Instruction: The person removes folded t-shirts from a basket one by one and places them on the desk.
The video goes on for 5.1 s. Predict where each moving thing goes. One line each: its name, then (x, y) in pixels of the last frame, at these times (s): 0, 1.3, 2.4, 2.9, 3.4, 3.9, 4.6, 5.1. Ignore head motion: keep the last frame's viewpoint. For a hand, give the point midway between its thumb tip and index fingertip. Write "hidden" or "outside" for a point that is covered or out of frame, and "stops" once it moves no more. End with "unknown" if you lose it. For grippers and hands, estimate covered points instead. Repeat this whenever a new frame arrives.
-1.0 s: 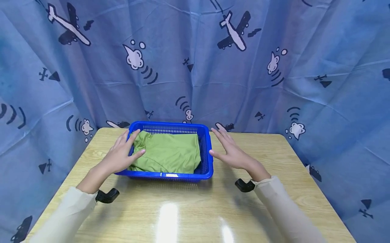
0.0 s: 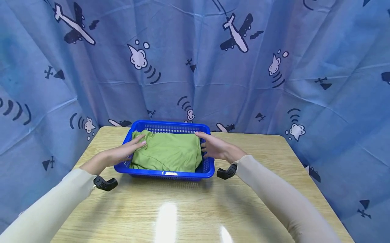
left hand: (152, 137) (144, 130) (152, 136) (157, 138) (157, 144) (159, 144) (155, 141) (156, 138)
right hand: (204, 133) (202, 134) (191, 141) (191, 140) (191, 136) (189, 145) (192, 139) (194, 140)

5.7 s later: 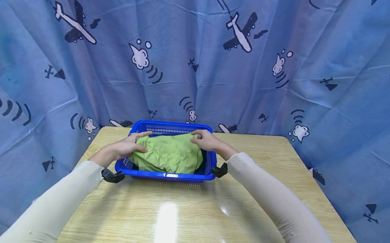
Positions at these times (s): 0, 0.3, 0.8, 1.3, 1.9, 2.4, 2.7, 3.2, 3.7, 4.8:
green folded t-shirt: (167, 153) (167, 153) (165, 153) (166, 154) (165, 154) (166, 154) (169, 152) (179, 140) (198, 136) (242, 133)
left hand: (156, 140) (156, 140) (156, 140) (158, 143) (161, 151) (160, 148) (160, 142) (168, 128) (186, 123) (231, 122)
right hand: (196, 136) (198, 138) (198, 131) (191, 139) (186, 149) (188, 146) (192, 139) (206, 125) (224, 121) (266, 120)

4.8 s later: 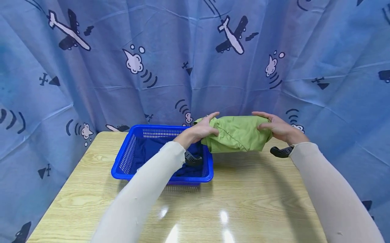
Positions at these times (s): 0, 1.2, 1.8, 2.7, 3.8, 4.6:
green folded t-shirt: (236, 134) (243, 149) (241, 151) (234, 150) stops
left hand: (225, 123) (234, 138) (231, 138) (235, 135) (195, 138) (162, 140)
right hand: (260, 120) (264, 139) (258, 142) (254, 135) (225, 136) (199, 140)

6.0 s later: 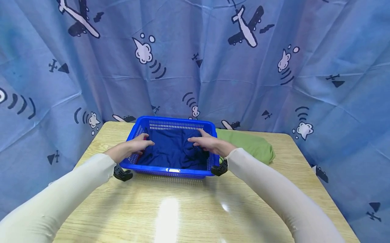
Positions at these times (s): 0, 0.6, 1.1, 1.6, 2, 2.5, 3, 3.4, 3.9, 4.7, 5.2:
navy blue folded t-shirt: (172, 149) (172, 149) (174, 147) (172, 147) (171, 148) (172, 149) (172, 150) (171, 150) (174, 146) (183, 135) (197, 132)
left hand: (158, 139) (159, 138) (159, 138) (161, 139) (163, 143) (164, 148) (162, 147) (161, 147) (162, 139) (163, 126) (173, 123)
right hand: (201, 134) (199, 135) (199, 136) (193, 135) (193, 136) (193, 146) (196, 144) (195, 144) (200, 137) (211, 125) (225, 122)

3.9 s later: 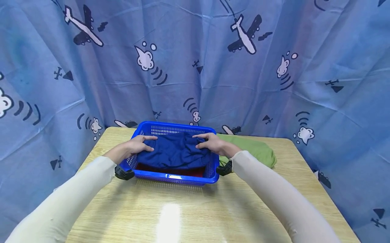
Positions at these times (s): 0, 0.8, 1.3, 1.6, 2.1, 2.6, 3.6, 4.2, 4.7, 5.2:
navy blue folded t-shirt: (174, 151) (180, 138) (193, 135) (203, 134) (219, 135) (234, 139) (268, 158) (288, 174) (295, 182) (299, 190)
left hand: (163, 143) (164, 131) (174, 128) (183, 127) (199, 129) (212, 134) (246, 153) (266, 168) (274, 177) (278, 188)
right hand: (200, 142) (211, 129) (225, 127) (235, 126) (251, 129) (264, 132) (296, 150) (314, 167) (319, 174) unknown

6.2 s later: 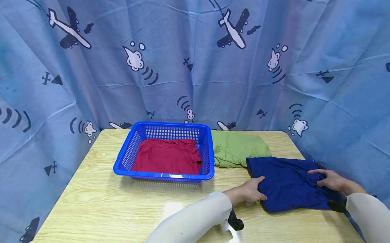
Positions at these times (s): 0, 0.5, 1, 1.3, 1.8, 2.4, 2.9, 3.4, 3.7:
left hand: (273, 187) (271, 184) (262, 180) (260, 182) (254, 175) (227, 153) (205, 146) (180, 140) (169, 141)

